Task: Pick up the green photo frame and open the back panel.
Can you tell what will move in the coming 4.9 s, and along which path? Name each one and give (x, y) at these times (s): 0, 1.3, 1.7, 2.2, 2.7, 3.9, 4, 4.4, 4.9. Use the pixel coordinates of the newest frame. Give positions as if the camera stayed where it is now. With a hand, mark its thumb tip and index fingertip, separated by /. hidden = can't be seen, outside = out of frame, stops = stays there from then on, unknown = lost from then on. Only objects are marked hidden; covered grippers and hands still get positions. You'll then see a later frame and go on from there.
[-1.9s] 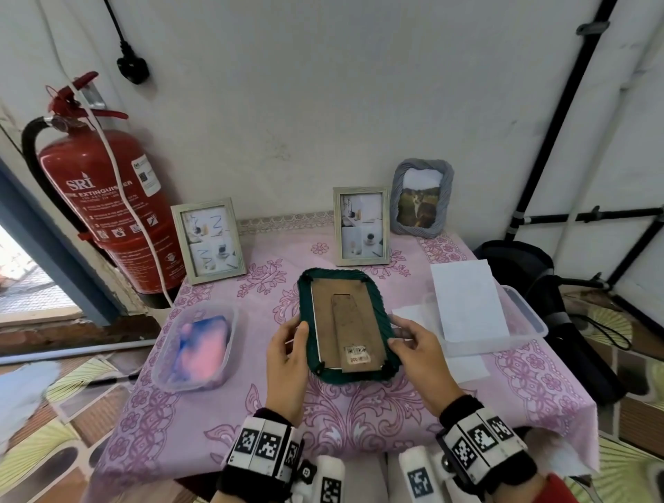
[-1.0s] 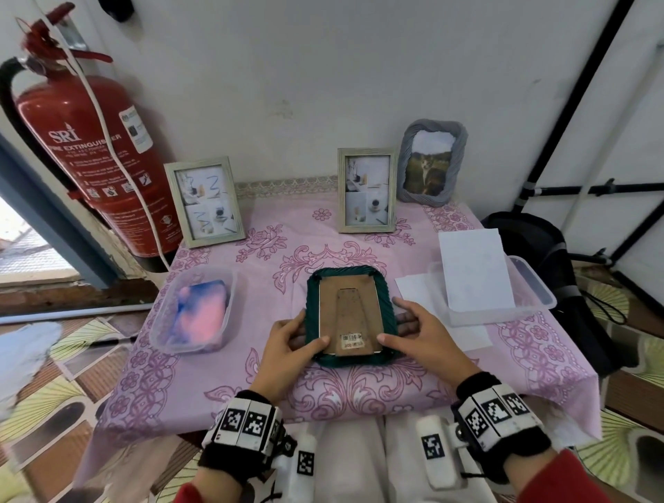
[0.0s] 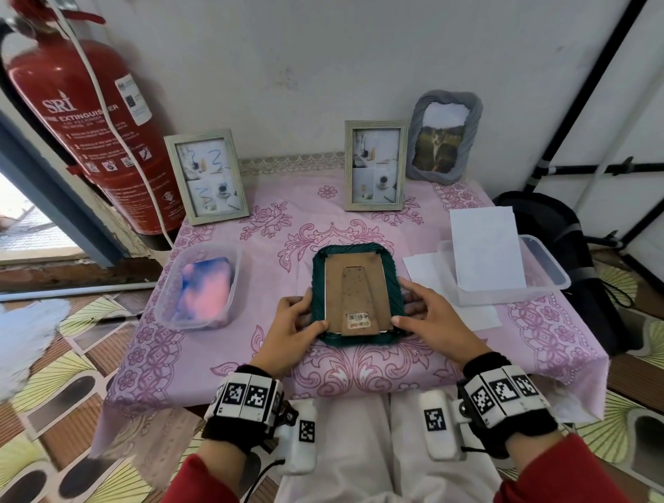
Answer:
left hand: (323, 323)/(311, 289) (306, 272)/(305, 262) (324, 257)/(318, 253) (326, 255)/(316, 254) (317, 257)/(316, 255) (329, 298)/(329, 295) (337, 302)/(332, 304) (362, 308)/(343, 307) (347, 305)/(320, 280)
right hand: (392, 322)/(393, 277) (393, 278)/(391, 258) (372, 254)/(381, 249) (373, 251)/(383, 251) (380, 253)/(384, 253) (389, 300)/(383, 268) stops

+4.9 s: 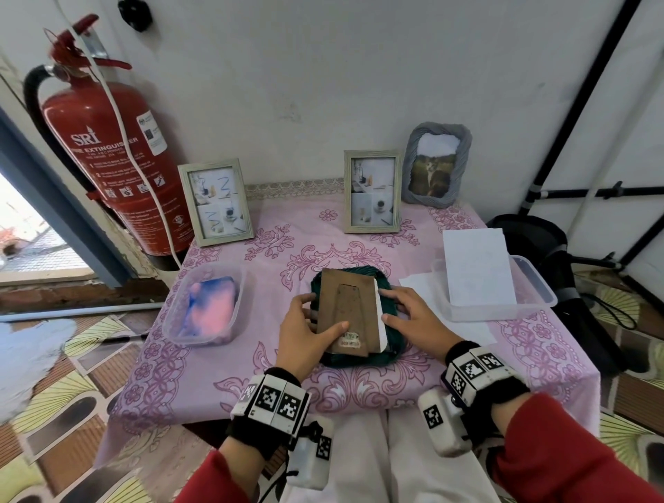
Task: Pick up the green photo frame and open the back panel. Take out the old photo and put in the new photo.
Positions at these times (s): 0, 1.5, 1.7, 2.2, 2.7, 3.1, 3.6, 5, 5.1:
brown back panel with stand: (348, 312) (275, 324) stops
white-backed photo with rounded corners: (381, 319) (381, 319) (381, 319) (347, 316) (354, 313) (355, 307) (339, 301) (458, 312) (457, 314)
clear plastic container: (495, 290) (495, 290) (495, 290) (495, 290) (495, 290) (495, 290) (495, 290) (508, 294) (509, 295)
left hand: (345, 322)/(320, 298) (270, 337)/(256, 321) (274, 338)/(257, 319) (328, 318)/(312, 305) (334, 317)/(316, 314) (326, 313)/(316, 312) (311, 301)/(302, 298) (420, 309)/(412, 305) (422, 311)/(414, 307)
right hand: (385, 317)/(379, 291) (383, 317)/(377, 292) (383, 317)/(377, 292) (383, 317)/(377, 292) (383, 317)/(378, 292) (381, 316)/(377, 292) (385, 316)/(378, 293) (497, 312)/(492, 309) (496, 313)/(491, 312)

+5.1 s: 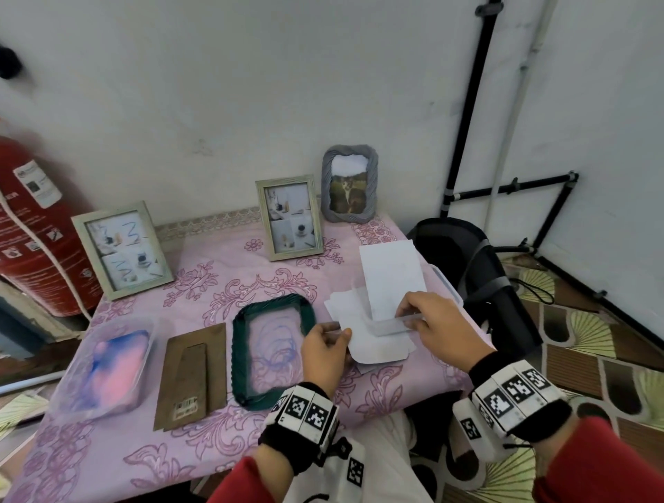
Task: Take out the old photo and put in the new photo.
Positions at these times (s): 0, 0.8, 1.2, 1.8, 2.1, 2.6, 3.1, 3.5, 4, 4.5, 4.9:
white-backed photo with rounded corners: hidden hidden (396, 283) (399, 272) (379, 257) (308, 276) (276, 321) (277, 336) (280, 345) stops
left hand: (346, 330)/(339, 327) (362, 294)/(362, 279) (366, 298)/(359, 276) (378, 289)/(367, 262) (355, 273)/(348, 251) (290, 296)/(268, 261) (254, 339)/(240, 307) (255, 352)/(238, 321) (258, 359)/(241, 332) (256, 361)/(242, 333) (206, 370)/(190, 348)
right hand: (409, 321)/(402, 321) (423, 283)/(418, 266) (407, 283)/(416, 270) (422, 270)/(428, 260) (400, 251)/(409, 238) (335, 291)/(338, 238) (303, 335)/(301, 284) (297, 344)/(299, 299) (299, 355)/(301, 317) (301, 351)/(303, 319) (304, 346)/(304, 320)

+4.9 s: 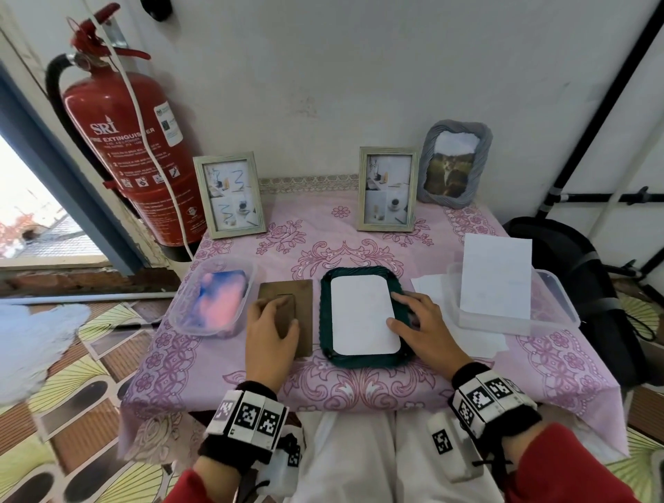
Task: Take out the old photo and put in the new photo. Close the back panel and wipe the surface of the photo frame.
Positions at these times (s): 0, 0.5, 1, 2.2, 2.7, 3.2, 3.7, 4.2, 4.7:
brown back panel with stand: (284, 316) (289, 319) (295, 313) (363, 314) stops
left hand: (297, 319)/(284, 296) (302, 329)/(270, 317) (277, 305)/(264, 288) (340, 312)/(330, 296) (344, 311)/(330, 293) (341, 315)/(329, 301) (341, 321)/(330, 301) (333, 311)/(327, 299) (350, 303)/(323, 275)
right hand: (390, 319)/(392, 293) (393, 320)/(391, 298) (394, 319)/(391, 299) (403, 314)/(394, 296) (394, 320)/(393, 298) (392, 320)/(392, 298) (389, 322)/(390, 297) (393, 312)/(391, 297) (380, 300)/(391, 276)

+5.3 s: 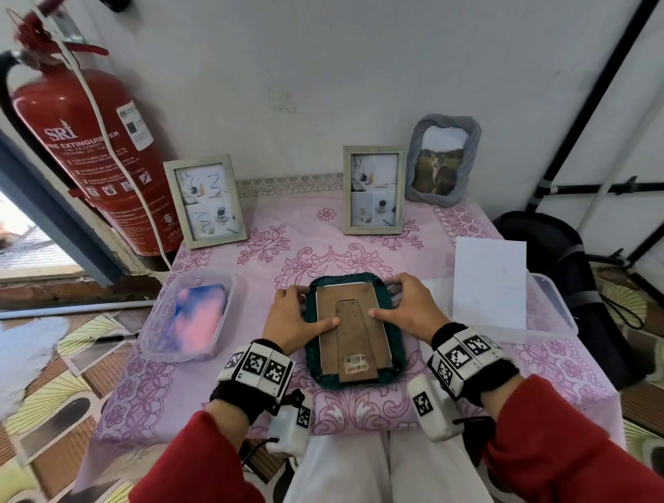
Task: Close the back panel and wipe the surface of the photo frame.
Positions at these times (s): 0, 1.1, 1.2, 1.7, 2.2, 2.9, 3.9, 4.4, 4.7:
right hand: (368, 311)/(385, 281) (368, 314)/(382, 281) (368, 313)/(382, 281) (368, 312)/(380, 284) (370, 312)/(378, 285) (367, 311)/(376, 283) (368, 312)/(376, 283) (368, 312)/(372, 278) (368, 312)/(368, 279)

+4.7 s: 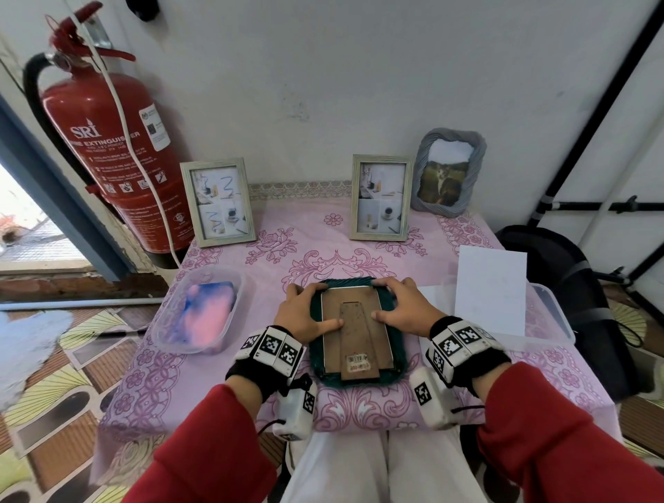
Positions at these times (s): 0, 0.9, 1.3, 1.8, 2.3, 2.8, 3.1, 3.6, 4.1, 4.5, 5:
green photo frame: (356, 331) (355, 331) (355, 333) (355, 334) (355, 334) (354, 335) (354, 336) (357, 327) (372, 280) (383, 277) (361, 308)
brown back panel with stand: (356, 332) (354, 331) (355, 332) (355, 333) (355, 333) (354, 334) (354, 334) (358, 327) (380, 285) hidden hidden
white-backed photo with rounded corners: hidden hidden hidden hidden hidden hidden hidden hidden hidden (379, 276) (360, 305)
left hand: (340, 321)/(326, 286) (327, 352)/(317, 338) (327, 372)/(315, 364) (325, 375)/(323, 364) (324, 376)/(321, 373) (325, 377)/(324, 375) (317, 368)/(315, 354) (331, 354)/(319, 340) (377, 350)/(365, 329) (364, 333)/(358, 303) (324, 316)/(311, 284)
right hand: (372, 315)/(372, 284) (388, 349)/(383, 332) (394, 370)/(393, 349) (398, 370)/(398, 355) (396, 372)/(401, 358) (397, 372)/(397, 359) (398, 363)/(391, 351) (366, 342)/(356, 329) (361, 279)/(369, 260) (411, 267)/(420, 254) (398, 297)/(410, 269)

